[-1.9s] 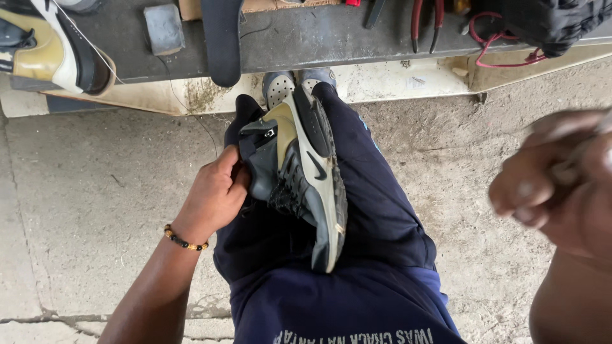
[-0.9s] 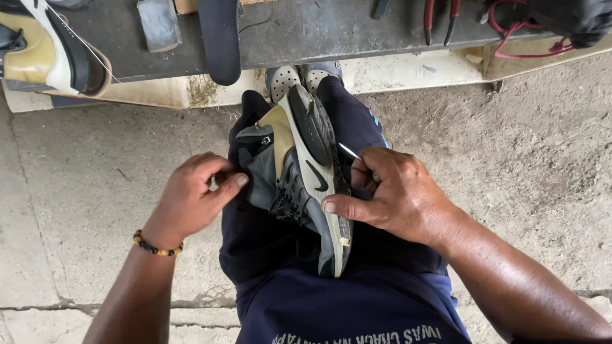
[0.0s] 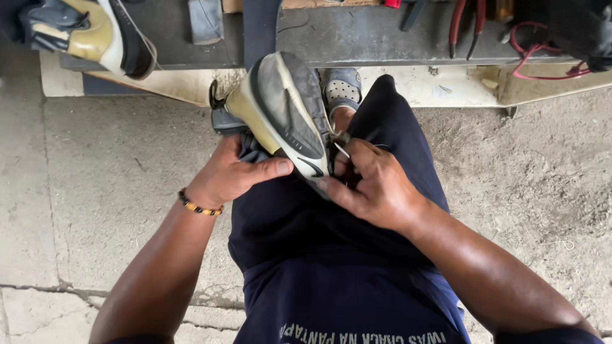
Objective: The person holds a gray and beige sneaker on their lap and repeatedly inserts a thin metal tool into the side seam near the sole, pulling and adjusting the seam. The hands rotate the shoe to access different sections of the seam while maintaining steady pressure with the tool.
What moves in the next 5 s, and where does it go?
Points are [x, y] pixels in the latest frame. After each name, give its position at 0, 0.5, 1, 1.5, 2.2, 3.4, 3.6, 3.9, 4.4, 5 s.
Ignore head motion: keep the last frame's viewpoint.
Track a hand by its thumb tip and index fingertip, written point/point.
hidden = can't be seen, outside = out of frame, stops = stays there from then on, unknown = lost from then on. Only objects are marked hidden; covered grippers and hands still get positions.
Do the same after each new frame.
gray and beige sneaker: [282, 122] [271, 138] [292, 150] [293, 150] [304, 155] [334, 176] stops
thin metal stitching awl: [347, 156] [409, 177] [363, 188] [358, 192] [358, 193] [397, 178] [399, 179] [396, 179] [394, 184] [391, 194]
left hand: [291, 171]/[293, 140] [285, 185]/[290, 159] [302, 202]/[304, 159] [303, 197]/[304, 165] [322, 204]/[327, 182] [267, 157]/[270, 157] [247, 179]/[253, 171] [230, 166]/[237, 163] [304, 164]/[311, 158] [319, 195]/[328, 180]
right hand: [324, 183]/[340, 171] [417, 191]/[408, 177] [373, 204]/[355, 177] [370, 205]/[352, 183] [377, 202]/[355, 190] [396, 187]/[385, 181] [396, 187]/[385, 181] [394, 187]/[384, 181] [391, 181]/[388, 186] [393, 194]/[406, 201]

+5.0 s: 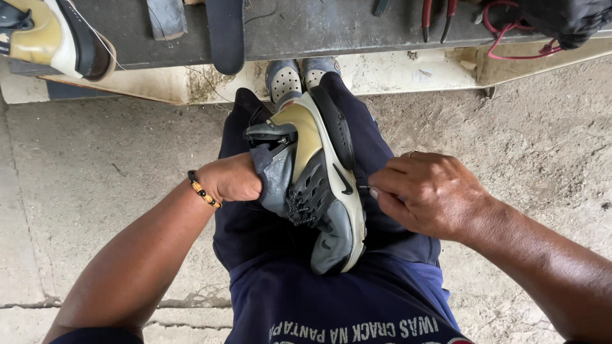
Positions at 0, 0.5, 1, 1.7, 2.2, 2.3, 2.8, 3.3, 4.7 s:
gray and beige sneaker: [314, 174] [319, 171] [319, 174] [322, 175] [327, 173] [327, 173] [312, 169] [297, 172] [298, 172]
thin metal stitching awl: [373, 188] [374, 180] [375, 184] [380, 189] [394, 188] [407, 182] [437, 176] [360, 177] hidden
thin dark thread: hidden [229, 146] hidden hidden hidden [381, 182] [399, 180] [219, 164] [437, 135]
left hand: [302, 193]/[309, 178] [198, 147]/[202, 142] [279, 170]/[283, 170] [272, 146]/[300, 169] [298, 178]/[316, 158] [302, 170]/[319, 151] [300, 185]/[286, 186] [204, 153]/[199, 163] [233, 173]/[231, 173]
right hand: [375, 188]/[388, 194] [382, 186]/[376, 180] [377, 186]/[383, 190] [380, 196]/[390, 205] [374, 202]/[425, 200] [380, 197]/[432, 196] [440, 179]/[422, 207] [340, 208]/[352, 197] [472, 169]/[467, 171]

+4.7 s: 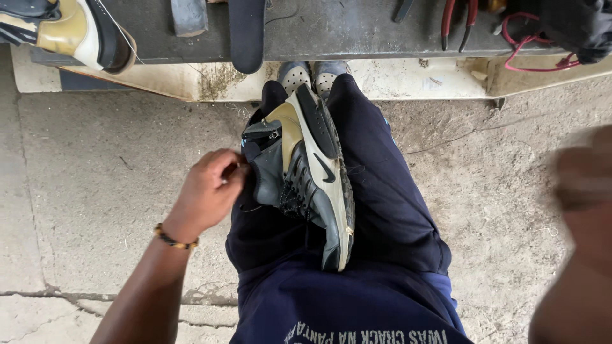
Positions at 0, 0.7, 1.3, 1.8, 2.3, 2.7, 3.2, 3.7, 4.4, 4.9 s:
gray and beige sneaker: [306, 174] [301, 173] [320, 170] [317, 171] [319, 170] [321, 173] [317, 174] [330, 176] stops
thin metal stitching awl: hidden [356, 166] [377, 188] [402, 185] [379, 207] [379, 206] [367, 209] [395, 184] [393, 194] [392, 204]
left hand: [242, 172]/[240, 172] [239, 170]/[216, 185] [304, 184]/[279, 181] [327, 217]/[334, 164] [328, 212]/[333, 161] [342, 211]/[323, 127] [334, 214]/[334, 151] [227, 176]/[230, 164] [300, 166]/[322, 158] [305, 198]/[318, 195]
right hand: [483, 177]/[479, 179] [334, 211]/[368, 197] [355, 222]/[370, 199] [416, 212]/[396, 188] [395, 222]/[373, 201] [403, 215]/[380, 201] [370, 209]/[359, 202] [402, 194]/[383, 180] [395, 201]/[385, 186] [403, 203]/[396, 200]

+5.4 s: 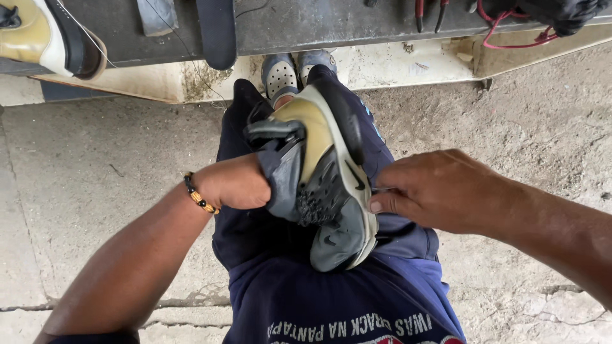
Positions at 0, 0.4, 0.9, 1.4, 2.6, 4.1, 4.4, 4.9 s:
gray and beige sneaker: [323, 174] [326, 168] [310, 170] [283, 166] [282, 164] [295, 166] [295, 168] [295, 172]
thin metal stitching awl: [384, 189] [417, 172] [467, 167] [351, 173] [429, 131] [365, 200] [362, 204] [363, 205]
thin dark thread: hidden [388, 172] [422, 177] [207, 156] [366, 174] [355, 163] [355, 163] hidden
left hand: [270, 101]/[308, 143] [288, 141]/[326, 138] [306, 176]/[288, 179] [183, 148]/[178, 162] [165, 160]/[170, 173] [292, 214]/[295, 195] [299, 211]/[300, 183] [310, 217]/[317, 185]
right hand: [373, 208]/[388, 202] [387, 188]/[440, 194] [472, 175]/[451, 211] [331, 201]/[349, 194] [424, 167]/[420, 166] [385, 221]/[360, 187] [376, 220]/[357, 195] [387, 220]/[362, 198]

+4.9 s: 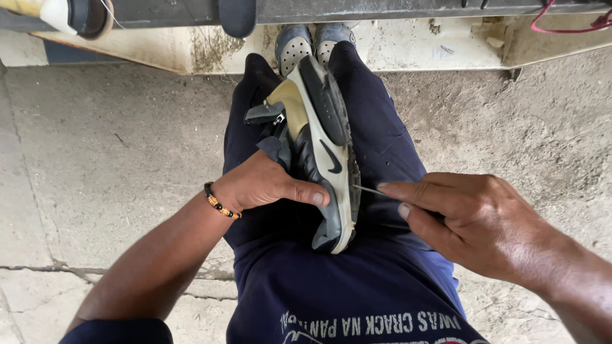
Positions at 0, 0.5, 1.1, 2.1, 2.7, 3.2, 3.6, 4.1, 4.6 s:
gray and beige sneaker: [314, 153] [328, 158] [327, 155] [340, 150] [334, 147] [340, 150] [339, 153] [341, 150] [320, 151]
thin metal stitching awl: [384, 194] [391, 201] [396, 182] [415, 160] [407, 166] [411, 174] [416, 176] [445, 162] [478, 165]
left hand: [326, 202]/[335, 169] [353, 207]/[360, 165] [330, 195]/[353, 159] [248, 149]/[253, 140] [290, 128]/[309, 112] [302, 121]/[318, 91] [275, 126]/[283, 104] [268, 141]/[271, 127] [310, 171]/[311, 133]
right hand: [410, 212]/[384, 186] [418, 214]/[393, 193] [401, 197]/[387, 181] [419, 171]/[399, 156] [410, 176]/[395, 159] [413, 178]/[407, 168] [419, 186]/[415, 181] [412, 184]/[473, 185] [479, 182]/[467, 211]

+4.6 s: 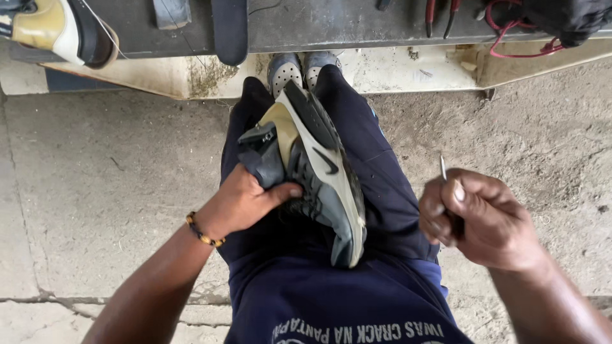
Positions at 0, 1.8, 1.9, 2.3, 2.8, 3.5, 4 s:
thin metal stitching awl: [445, 176] hidden [380, 173] [356, 167] [372, 181] [390, 201] [377, 207]
left hand: [299, 189]/[299, 154] [188, 182]/[193, 186] [226, 184]/[234, 182] [239, 178]/[224, 180] [210, 147]/[234, 156] [315, 207]/[323, 155] [318, 207]/[332, 171]
right hand: [446, 190]/[439, 218] [496, 156]/[494, 143] [369, 189]/[362, 159] [331, 212]/[371, 192] [347, 213]/[353, 174] [408, 220]/[392, 215] [402, 226]/[377, 202]

